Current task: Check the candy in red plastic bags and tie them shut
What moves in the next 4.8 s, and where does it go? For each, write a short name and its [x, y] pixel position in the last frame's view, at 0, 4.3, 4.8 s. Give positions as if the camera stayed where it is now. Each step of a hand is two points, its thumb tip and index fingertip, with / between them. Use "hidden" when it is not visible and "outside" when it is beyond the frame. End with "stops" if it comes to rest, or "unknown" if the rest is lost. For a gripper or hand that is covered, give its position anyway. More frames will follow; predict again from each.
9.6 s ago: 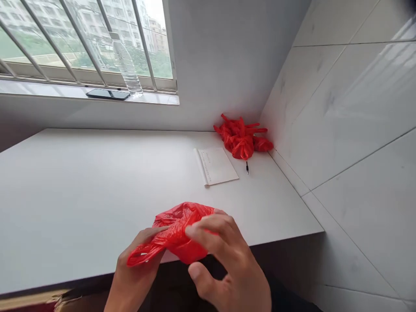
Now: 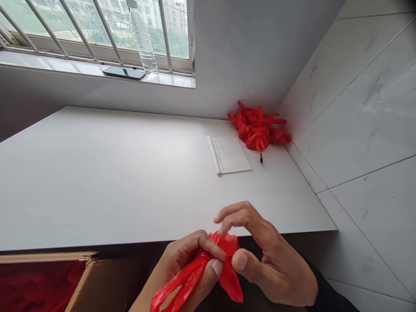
red plastic candy bag: [258, 139] [239, 141] [203, 207]
right hand: [226, 261]/[215, 239] [245, 165]/[242, 142] [211, 212]/[207, 193]

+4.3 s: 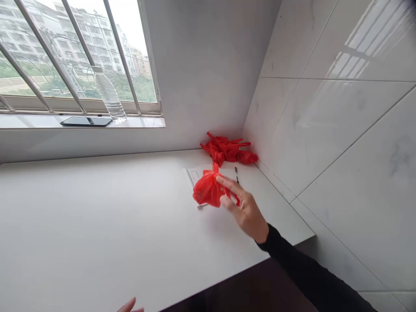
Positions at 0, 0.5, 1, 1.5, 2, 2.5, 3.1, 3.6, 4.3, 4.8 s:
red plastic candy bag: [208, 188] [185, 263] [204, 257] [201, 261] [198, 261] [188, 265] [190, 278] [187, 276] [184, 297] [189, 265]
right hand: [222, 202]/[215, 181] [198, 265]/[190, 241] [216, 248]/[214, 249] [218, 248]/[218, 237] [234, 254]/[229, 246] [215, 271]/[213, 284] [200, 273]/[197, 265] [187, 283]/[200, 257] [207, 288]/[195, 266] [205, 285]/[188, 268]

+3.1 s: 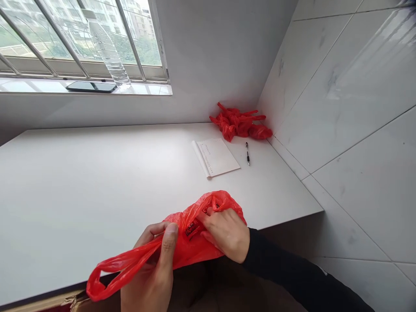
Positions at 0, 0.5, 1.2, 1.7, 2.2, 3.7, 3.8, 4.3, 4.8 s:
red plastic candy bag: [197, 231] [194, 229] [192, 244] [196, 221] [196, 219] [199, 216] [203, 224] [217, 235] [211, 236]
left hand: [179, 225]/[174, 225] [174, 227]/[172, 229] [162, 233]/[162, 228] [173, 216]/[173, 206] [174, 209]/[170, 200] [161, 225]/[174, 220] [162, 223]/[179, 219] [180, 214]/[192, 223] unknown
right hand: [206, 228]/[203, 222] [195, 234]/[206, 217] [212, 240]/[201, 223] [210, 237]/[195, 224] [216, 209]/[209, 202] [268, 183]/[261, 177] [268, 185]/[261, 180] [273, 206]/[266, 219] [236, 238]/[217, 245]

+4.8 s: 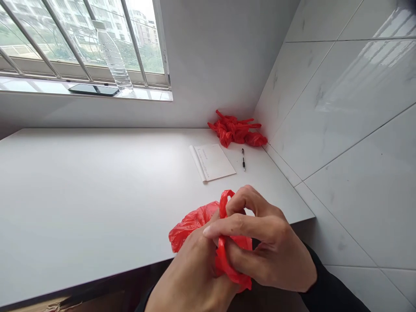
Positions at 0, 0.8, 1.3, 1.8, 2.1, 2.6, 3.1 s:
red plastic candy bag: [205, 234] [214, 234] [211, 232] [211, 237] [212, 241] [210, 242] [196, 217]
right hand: [228, 237]/[210, 241] [223, 215]/[215, 204] [217, 225]/[219, 220] [214, 203]/[204, 205] [206, 216]/[198, 217] [206, 215]/[197, 214] [240, 188]/[240, 193]

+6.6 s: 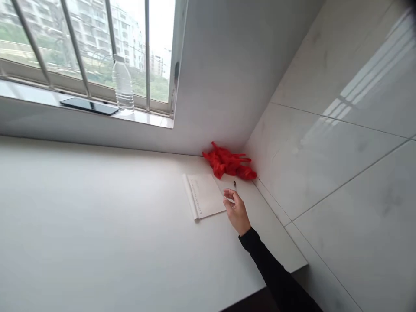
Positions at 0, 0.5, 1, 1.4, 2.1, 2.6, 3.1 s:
red plastic candy bag: [218, 168] [217, 163] [185, 243] [196, 280] [193, 278] [187, 280] [185, 297]
right hand: [224, 197]/[222, 192] [211, 166]/[213, 162] [215, 247]/[206, 227] [215, 279]/[207, 264] [208, 283]/[210, 281] [217, 267]/[215, 247] [254, 282]/[262, 280]

